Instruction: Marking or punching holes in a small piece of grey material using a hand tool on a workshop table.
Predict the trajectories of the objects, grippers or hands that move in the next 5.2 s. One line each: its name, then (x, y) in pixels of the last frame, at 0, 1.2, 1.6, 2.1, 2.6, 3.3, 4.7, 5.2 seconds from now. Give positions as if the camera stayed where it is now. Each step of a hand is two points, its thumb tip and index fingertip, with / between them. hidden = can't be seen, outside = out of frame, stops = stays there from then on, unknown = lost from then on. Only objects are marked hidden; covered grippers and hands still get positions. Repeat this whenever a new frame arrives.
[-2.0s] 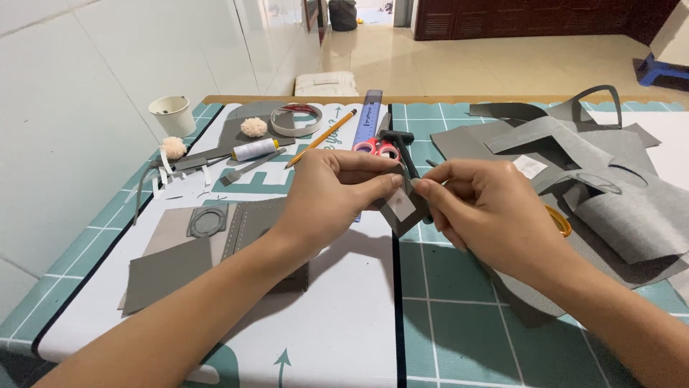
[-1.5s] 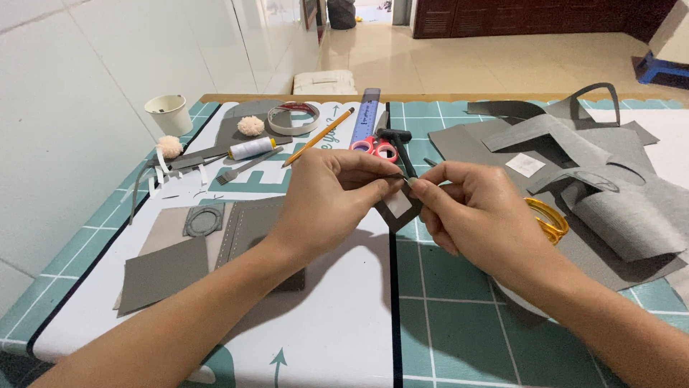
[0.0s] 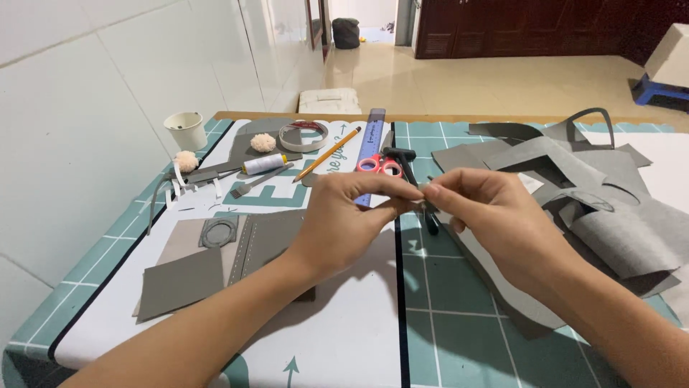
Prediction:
small grey square piece with pale center: (403, 203) (405, 203) (408, 207) (407, 210) (408, 211) (407, 207) (406, 198) (423, 204)
left hand: (409, 203)/(422, 196) (401, 188)/(399, 178) (402, 194)/(401, 187) (406, 197)/(400, 190) (403, 195)/(403, 189) (406, 205)/(422, 200) (411, 200)/(414, 196) (410, 199)/(417, 198)
right hand: (426, 187)/(420, 203) (445, 180)/(442, 184) (425, 195)/(419, 210) (423, 197)/(417, 213) (421, 199)/(417, 217) (420, 198)/(427, 215) (422, 185)/(415, 190) (431, 180)/(423, 196)

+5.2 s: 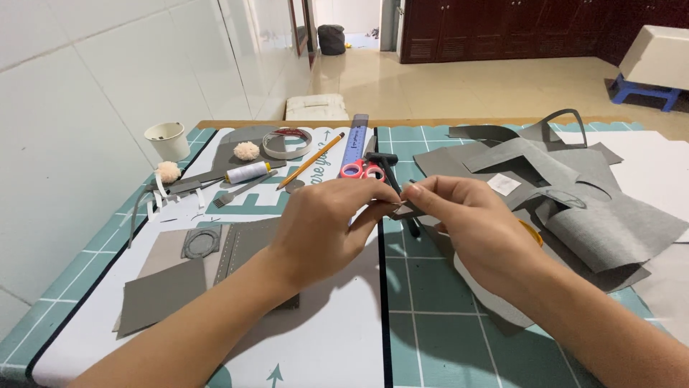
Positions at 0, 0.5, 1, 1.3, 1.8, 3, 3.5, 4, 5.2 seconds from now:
small grey square piece with pale center: (401, 210) (404, 218) (388, 220) (389, 219) (386, 217) (385, 218) (383, 216) (370, 191) (387, 211)
thin sewing needle: (405, 202) (432, 179) (426, 189) (444, 180) (394, 205) (395, 202) (394, 200) hidden hidden
left hand: (388, 206)/(395, 205) (393, 208)/(393, 206) (382, 199)/(371, 201) (383, 200)/(374, 200) (384, 199)/(382, 202) (384, 203)/(381, 200) (384, 207)/(390, 207) (373, 193)/(379, 186) (397, 212)/(402, 210)
right hand: (409, 187)/(402, 202) (443, 161)/(434, 177) (431, 186)/(416, 185) (422, 181)/(418, 191) (400, 205)/(404, 229) (403, 201)/(402, 226) (401, 203)/(406, 225) (402, 193)/(386, 211) (407, 189)/(408, 212)

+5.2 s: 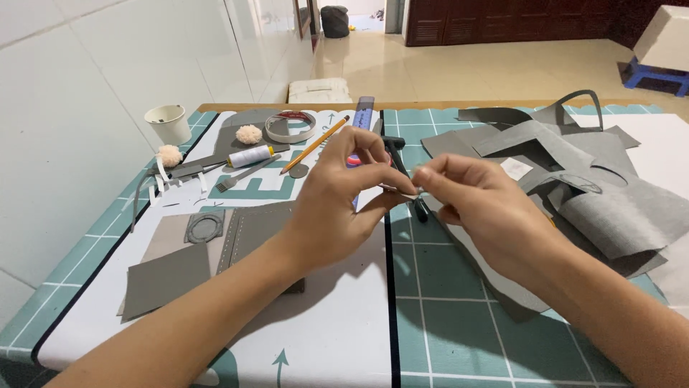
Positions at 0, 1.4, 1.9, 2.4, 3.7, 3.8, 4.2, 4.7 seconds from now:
small grey square piece with pale center: (396, 192) (392, 203) (391, 204) (391, 204) (394, 202) (391, 192) (391, 176) (384, 177)
left hand: (406, 193)/(412, 191) (392, 186)/(390, 186) (396, 191)/(394, 187) (395, 188)/(393, 189) (394, 195)/(409, 194) (391, 188)/(403, 180) (390, 178)/(394, 170) (381, 180)/(395, 175)
right hand: (417, 170)/(418, 194) (408, 196)/(417, 221) (406, 198)/(417, 226) (404, 197)/(412, 222) (410, 196)/(417, 221) (409, 188)/(411, 212) (397, 193)/(404, 217) (404, 180)/(406, 203)

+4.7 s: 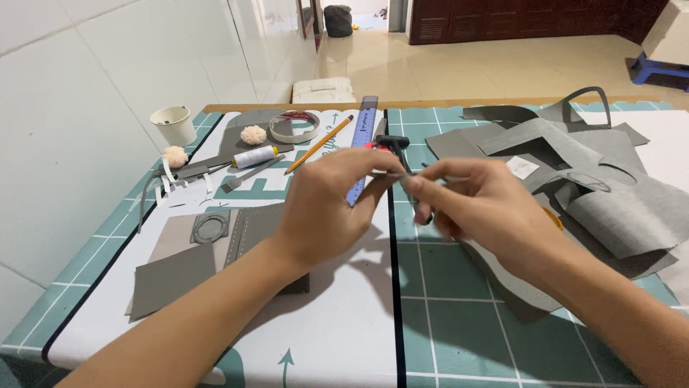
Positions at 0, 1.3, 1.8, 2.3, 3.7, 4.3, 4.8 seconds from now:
small grey square piece with pale center: (388, 177) (398, 192) (394, 194) (393, 197) (394, 199) (394, 196) (401, 200)
thin sewing needle: hidden (415, 179) (410, 187) (409, 191) (410, 191) (409, 185) hidden
left hand: (385, 179)/(398, 174) (395, 180)/(394, 179) (393, 178)/(394, 183) (393, 180)/(390, 190) (395, 182)/(396, 188) (397, 188)/(405, 176) (399, 204)/(417, 191)
right hand: (408, 179)/(410, 202) (421, 179)/(419, 195) (421, 187)/(417, 205) stops

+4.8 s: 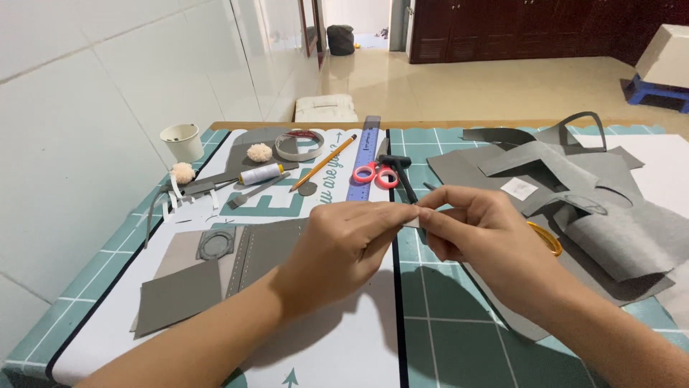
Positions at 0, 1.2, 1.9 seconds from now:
small grey square piece with pale center: (403, 222) (395, 197) (403, 218)
left hand: (401, 226)/(418, 213) (398, 197)/(403, 194) (402, 205)/(400, 205)
right hand: (418, 209)/(411, 227) (440, 174)/(431, 191) (462, 165)/(468, 181)

